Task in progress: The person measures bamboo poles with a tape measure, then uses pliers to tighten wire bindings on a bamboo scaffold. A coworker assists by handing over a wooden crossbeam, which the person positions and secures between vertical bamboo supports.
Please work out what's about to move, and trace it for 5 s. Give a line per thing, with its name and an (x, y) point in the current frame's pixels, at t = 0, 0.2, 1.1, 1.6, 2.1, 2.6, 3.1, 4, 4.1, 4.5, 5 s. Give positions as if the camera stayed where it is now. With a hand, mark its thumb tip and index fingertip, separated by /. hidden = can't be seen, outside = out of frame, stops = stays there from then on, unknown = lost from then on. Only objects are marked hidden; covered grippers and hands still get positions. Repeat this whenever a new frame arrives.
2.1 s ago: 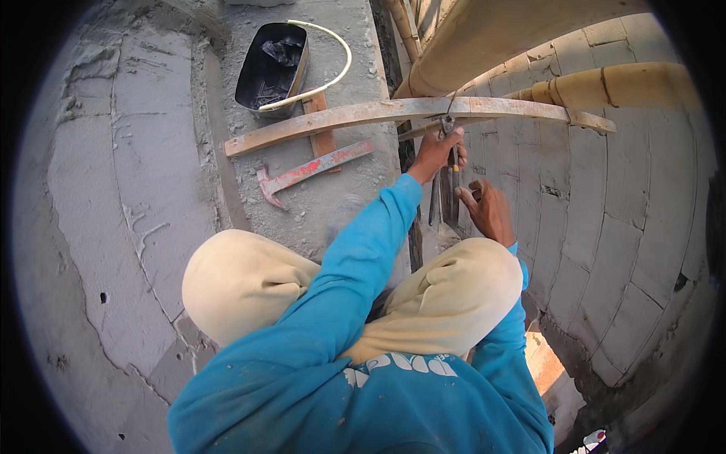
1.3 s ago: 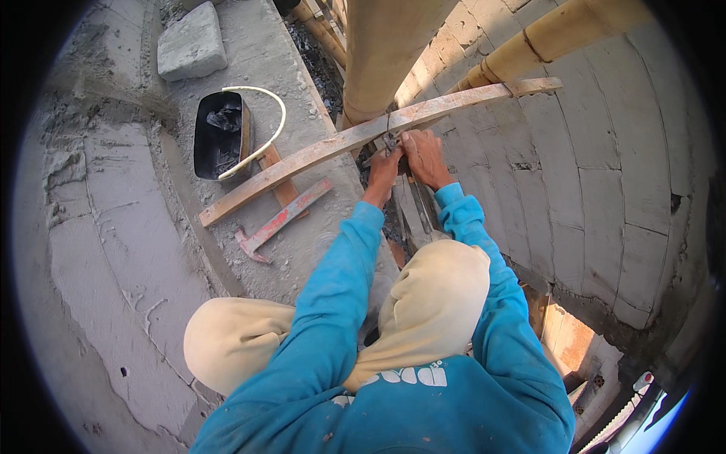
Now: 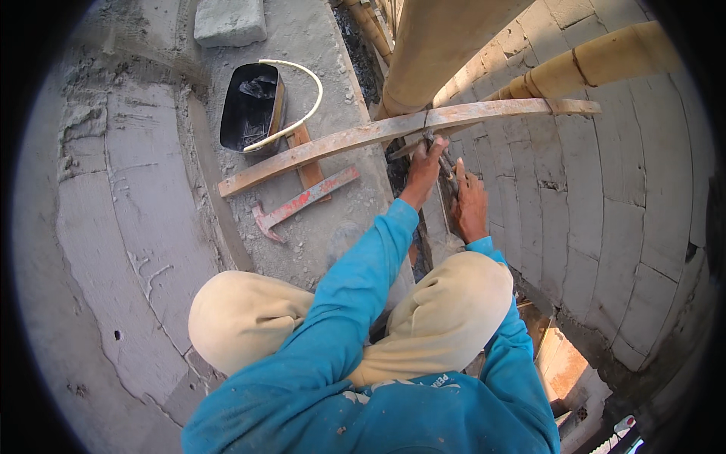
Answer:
long steel pincer pliers: (445, 166) (446, 164) (459, 156) (449, 162) (440, 161) (452, 163) (466, 153) (457, 162) (458, 168) (457, 166) (462, 156)
left hand: (440, 139)/(441, 138) (439, 138)/(445, 135) (448, 133)/(456, 136) (445, 142)/(435, 139) (419, 130)/(413, 139) (448, 126)/(451, 134) (455, 128)/(457, 127) (445, 133)/(453, 142) (444, 133)/(451, 140) (443, 131)/(446, 135) (447, 128)/(453, 134)
right hand: (458, 199)/(460, 162) (466, 192)/(458, 157) (479, 175)/(470, 144) (465, 189)/(461, 158) (444, 195)/(447, 171) (456, 188)/(454, 165) (476, 177)/(467, 164) (467, 196)/(477, 161) (465, 209)/(480, 171) (474, 184)/(483, 159) (491, 174)/(481, 146)

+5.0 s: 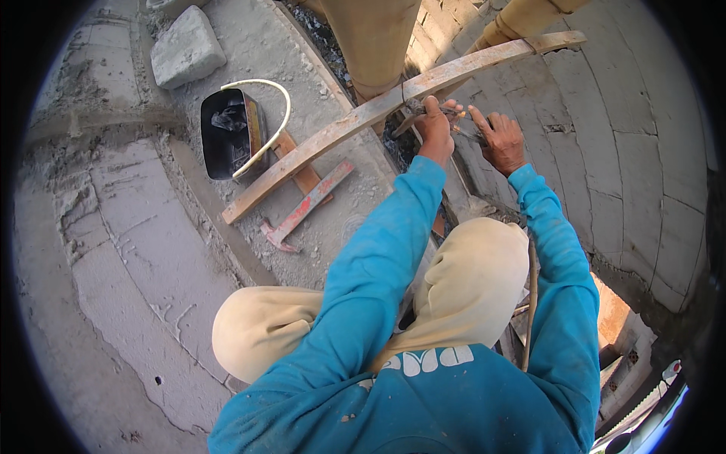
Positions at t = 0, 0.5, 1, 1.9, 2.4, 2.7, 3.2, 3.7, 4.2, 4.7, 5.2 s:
long steel pincer pliers: (454, 120) (442, 128) (431, 129) (420, 142) (472, 220) (511, 226) (601, 258) (622, 266) (448, 217) (443, 197) (428, 176)
left hand: (430, 96)/(439, 100) (412, 106)/(407, 108) unknown
right hand: (489, 132)/(470, 105) (476, 159)/(465, 119) (457, 165)/(454, 127) (419, 167)/(436, 145) (481, 231)/(479, 235) (506, 242)/(503, 246) (591, 271)/(592, 249) (622, 272)/(621, 230) (436, 259)/(426, 214) (437, 220)/(429, 196) (419, 191)/(413, 177)

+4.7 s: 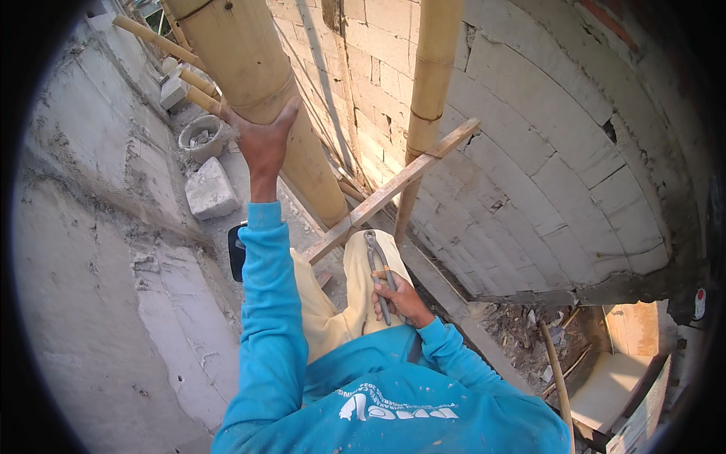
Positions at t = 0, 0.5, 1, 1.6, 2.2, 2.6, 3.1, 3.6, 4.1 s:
long steel pincer pliers: (380, 274) (371, 265) (393, 230) (373, 254) (370, 253) (375, 256) (401, 261) (428, 248) (424, 251)
left hand: (298, 100)/(235, 89) (298, 99)/(234, 91) (299, 101)/(236, 85) (294, 96)/(245, 77) (295, 96)/(244, 77) (293, 98)/(245, 76) (303, 99)/(246, 78) (305, 100)/(241, 85) (301, 101)/(238, 90)
right hand: (376, 287)/(373, 277) (365, 274)/(364, 269) (385, 256)/(390, 243) (373, 267)/(378, 259) (369, 264)/(378, 254) (373, 272)/(382, 265) (401, 277)/(401, 268) (422, 263)/(422, 254) (419, 264)/(418, 257)

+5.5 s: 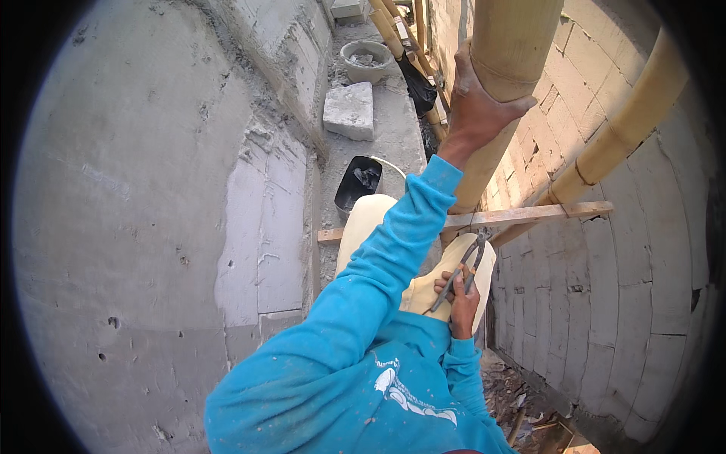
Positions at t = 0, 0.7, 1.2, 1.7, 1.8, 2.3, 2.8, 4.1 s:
long steel pincer pliers: (463, 267) (457, 258) (453, 258) (452, 258) (452, 258) (453, 258) (449, 260) (449, 262)
left hand: (533, 106)/(474, 42) (525, 103)/(470, 41) (520, 102)/(467, 46) (516, 97)/(463, 43) (514, 97)/(462, 45) (517, 95)/(456, 39) (523, 95)/(463, 38) (525, 106)/(469, 46)
right hand: (460, 276)/(460, 265) (450, 268)/(452, 258) (448, 268)/(450, 258) (443, 267)/(445, 257) (442, 267)/(445, 257) (442, 267)/(446, 258) (441, 266)/(442, 259) (444, 272)/(446, 260)

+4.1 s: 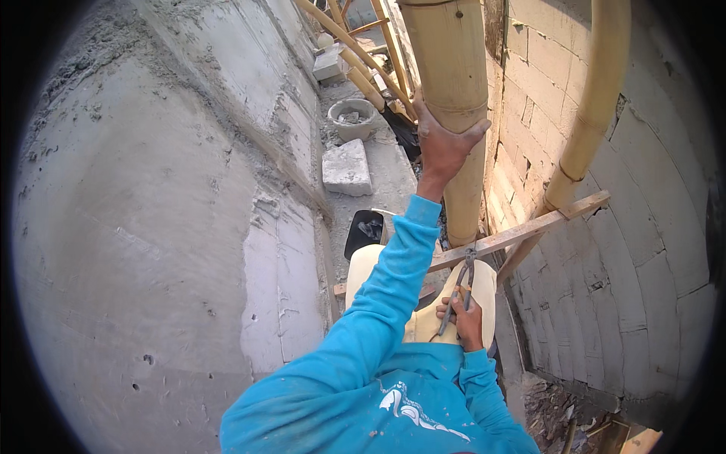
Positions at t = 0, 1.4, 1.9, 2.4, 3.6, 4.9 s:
long steel pincer pliers: (459, 288) (462, 283) (476, 309) (507, 344) (516, 340) (512, 337)
left hand: (486, 125)/(426, 86) (487, 115)/(432, 80) (442, 130)/(417, 95) (357, 280)/(347, 275) (378, 286)/(367, 277) (381, 285)/(367, 273)
right hand: (455, 299)/(457, 287) (457, 294)/(456, 285) (470, 322)/(469, 311) (501, 353)/(505, 340) (506, 350)/(514, 337) (499, 347)/(508, 333)

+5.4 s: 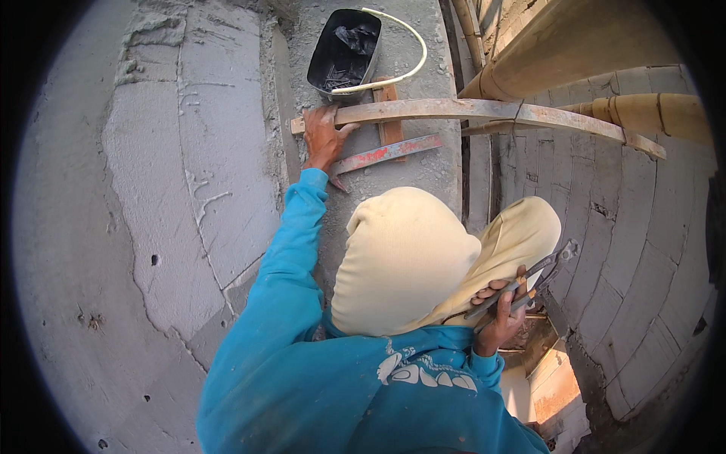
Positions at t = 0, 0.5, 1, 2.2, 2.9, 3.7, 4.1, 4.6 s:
long steel pincer pliers: (528, 281) (506, 292) (463, 305) (488, 312) (480, 312) (484, 325) (491, 346) (501, 335)
red-handled claw hammer: (380, 154) (380, 154) (380, 154) (380, 154) (378, 163) (400, 177) stops
left hand: (358, 125)/(338, 105) (344, 124)/(324, 104) (338, 122)/(323, 100) (372, 153)/(358, 131) (358, 173)/(362, 157) (429, 126)/(432, 99) (469, 117)/(459, 90) (469, 118)/(457, 94)
right hand: (511, 292)/(521, 269) (478, 305)/(479, 283) (448, 316)/(468, 291) (466, 320)/(464, 305) (460, 319)/(474, 300) (463, 325)/(476, 308) (459, 334)/(482, 338) (465, 331)/(492, 310)

